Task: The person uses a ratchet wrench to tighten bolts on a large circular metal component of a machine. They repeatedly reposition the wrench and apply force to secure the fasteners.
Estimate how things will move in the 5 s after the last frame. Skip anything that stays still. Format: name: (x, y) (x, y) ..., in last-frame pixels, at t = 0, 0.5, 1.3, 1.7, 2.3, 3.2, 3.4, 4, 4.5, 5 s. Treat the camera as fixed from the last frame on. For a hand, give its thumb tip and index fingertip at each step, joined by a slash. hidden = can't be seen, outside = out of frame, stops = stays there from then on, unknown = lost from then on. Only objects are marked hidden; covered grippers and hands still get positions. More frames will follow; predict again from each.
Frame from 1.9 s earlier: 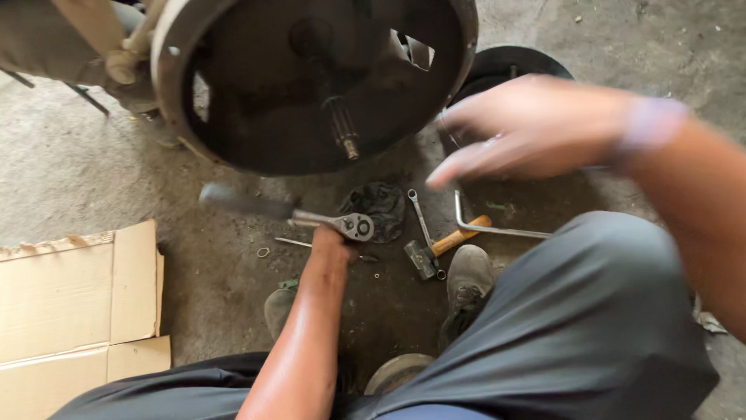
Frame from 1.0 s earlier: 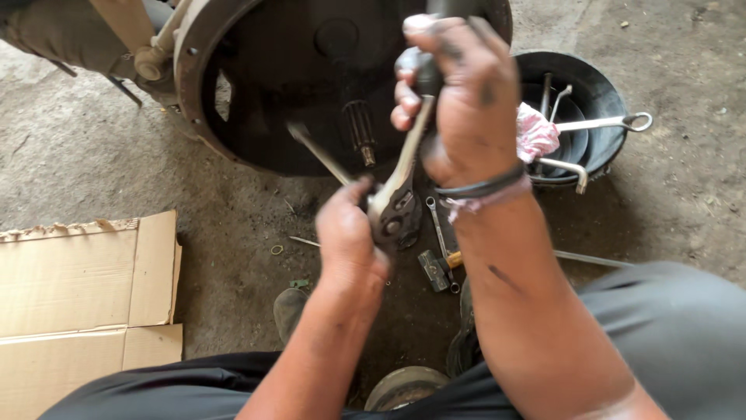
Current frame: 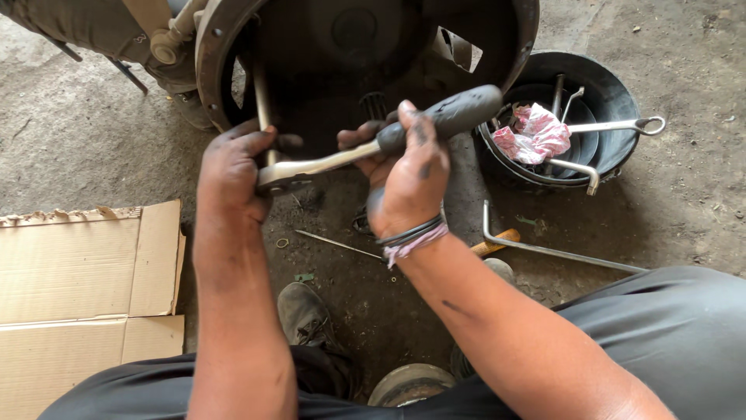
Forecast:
ratchet wrench with black grip and extension bar: (356, 153) (344, 191) (359, 169) (348, 156) (201, 203) (365, 172) (363, 170) (191, 225) (358, 153) (370, 172)
left hand: (269, 127)/(280, 122) (271, 136)/(277, 119) (271, 117)/(255, 109) (284, 134)/(272, 123) (262, 154)/(296, 141) (262, 137)/(269, 130) (273, 146)/(282, 138) (260, 165)/(295, 150) (252, 127)/(275, 127) (279, 128)/(268, 124)
right hand: (411, 107)/(396, 120) (394, 176)/(363, 198) (481, 113)/(461, 128) (474, 49)/(474, 59) (13, 231)/(13, 223) (472, 124)/(457, 134) (476, 90)/(468, 99) (85, 272)/(76, 258) (476, 57)/(443, 59) (476, 117)/(471, 123)

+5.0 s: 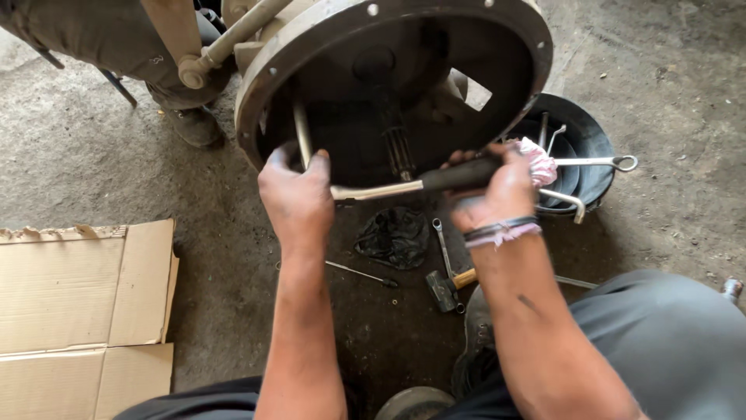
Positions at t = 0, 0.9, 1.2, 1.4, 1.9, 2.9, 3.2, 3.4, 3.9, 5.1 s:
ratchet wrench with black grip and extension bar: (399, 189) (253, 231) (379, 164) (388, 196) (305, 160) (387, 194) (390, 201) (392, 186) (248, 236) (390, 193)
left hand: (321, 146)/(304, 141) (299, 179)/(346, 169) (275, 142)/(293, 146) (329, 136)/(315, 135) (296, 169)/(321, 156) (323, 146)/(326, 147) (294, 160)/(285, 156) (281, 168)/(285, 160) (305, 195)/(331, 183) (283, 158)/(288, 154)
right hand: (493, 143)/(488, 148) (134, 283)/(90, 267) (497, 93)/(477, 96) (450, 165)/(438, 167) (233, 160)/(257, 89) (442, 165)/(436, 169) (459, 171)/(450, 173) (490, 142)/(489, 143) (161, 293)/(156, 275) (488, 151)/(478, 151)

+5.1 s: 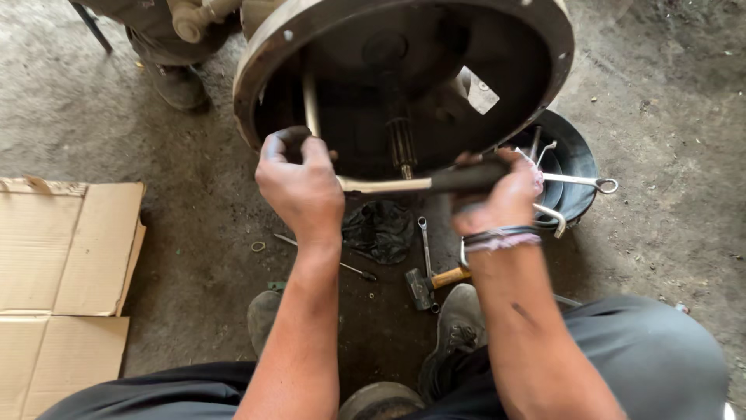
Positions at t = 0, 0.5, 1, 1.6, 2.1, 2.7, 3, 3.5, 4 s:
ratchet wrench with black grip and extension bar: (408, 186) (235, 211) (373, 163) (380, 204) (366, 138) (261, 185) (409, 168) (408, 192) (237, 194)
left hand: (307, 133)/(311, 130) (308, 169)/(341, 161) (273, 134)/(293, 141) (319, 127)/(298, 138) (294, 136)/(342, 138) (287, 138)/(355, 137) (305, 121)/(326, 129) (329, 137)/(313, 122) (297, 161)/(339, 150)
right hand: (507, 157)/(497, 156) (121, 255)/(90, 200) (533, 68)/(489, 106) (446, 189)/(439, 187) (324, 147)/(325, 91) (55, 253)/(43, 166) (539, 101)/(519, 117) (473, 167)/(468, 171) (108, 249)/(47, 181)

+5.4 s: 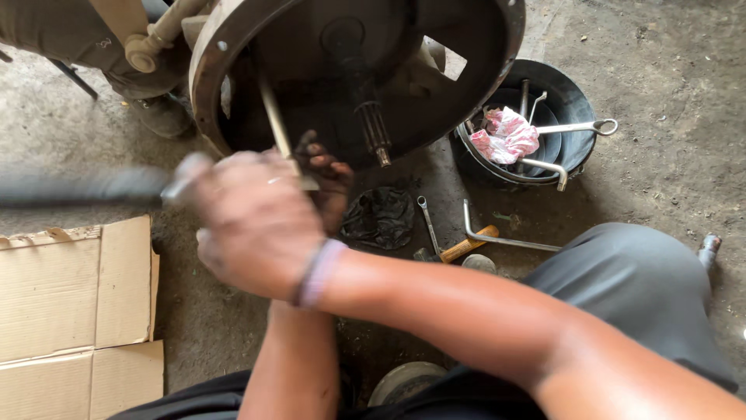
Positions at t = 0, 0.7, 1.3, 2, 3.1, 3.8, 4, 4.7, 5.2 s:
ratchet wrench with black grip and extension bar: (198, 189) (354, 164) (197, 192) (214, 186) (212, 215) (240, 223) (240, 136) (339, 130) (265, 130)
left hand: (257, 185)/(288, 161) (247, 134)/(278, 136) (248, 144)/(277, 153) (243, 165)/(261, 152) (256, 153)/(278, 144) (266, 152)/(290, 143) (262, 143)/(289, 136) (259, 137)/(287, 130) (261, 142)/(291, 136)
right hand: (214, 212)/(207, 187) (337, 137)/(322, 140) (161, 216)/(174, 197) (170, 210)/(190, 146) (185, 234)/(190, 227) (214, 234)/(221, 233) (249, 166)/(260, 161) (303, 126)/(303, 119) (275, 144)/(281, 150)

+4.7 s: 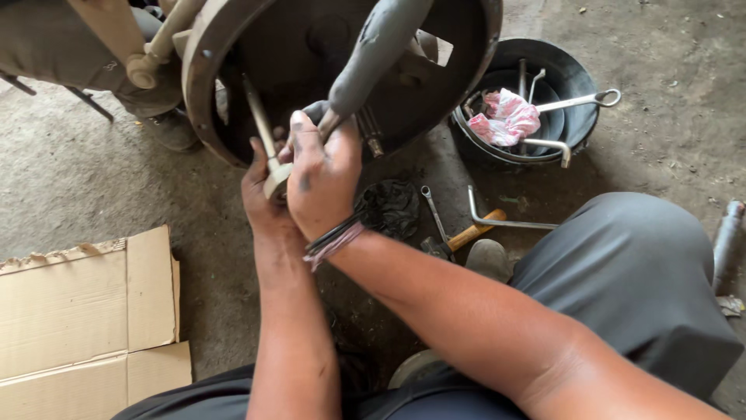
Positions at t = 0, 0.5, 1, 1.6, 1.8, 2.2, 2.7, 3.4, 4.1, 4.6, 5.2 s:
ratchet wrench with black grip and extension bar: (322, 131) (250, 138) (199, 196) (236, 241) (245, 239) (280, 261) (272, 271) (260, 283) (274, 266) (276, 260) (282, 258)
left hand: (249, 146)/(276, 136) (252, 150)/(280, 141) (250, 153)/(278, 141) (244, 146)/(273, 135) (268, 155)/(293, 144) (311, 189)/(318, 190) (349, 254)/(351, 258) (322, 229)/(329, 231) (316, 216)/(316, 216) stops
right hand: (278, 131)/(278, 124) (253, 150)/(262, 156) (202, 195)/(200, 183) (209, 249)/(224, 248) (242, 241)/(241, 243) (263, 260)/(270, 255) (384, 166)/(378, 178) (346, 213)/(349, 215) (221, 66)/(231, 38) (244, 73)/(245, 51) (287, 44)/(267, 37)

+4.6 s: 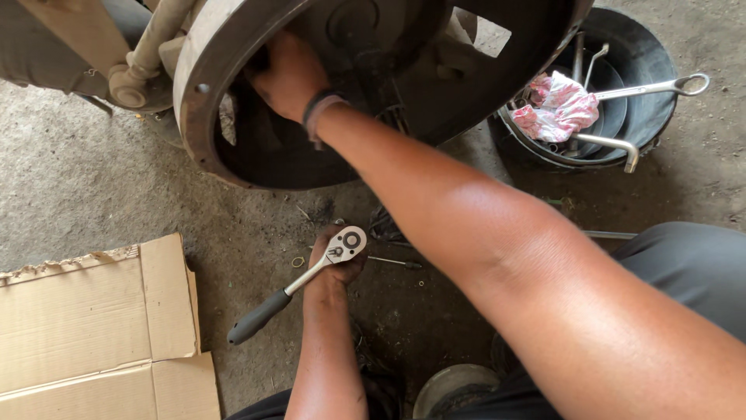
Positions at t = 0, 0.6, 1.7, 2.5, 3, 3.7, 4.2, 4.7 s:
ratchet wrench with black grip and extension bar: (300, 281) (305, 277) (313, 270) stops
left hand: (343, 224)/(342, 227) (342, 221)/(342, 228) (352, 214)/(364, 205) (350, 212)/(365, 203) (347, 208)/(365, 200) (352, 211)/(366, 201) (353, 208)/(365, 205) (355, 213)/(361, 213)
right hand: (254, 70)/(254, 40) (305, 27)/(279, 17) (272, 14)/(237, 11) (265, 8)/(228, 8) (271, 12)/(236, 18) (266, 18)/(242, 32) (269, 35)/(257, 45) (316, 113)/(321, 108)

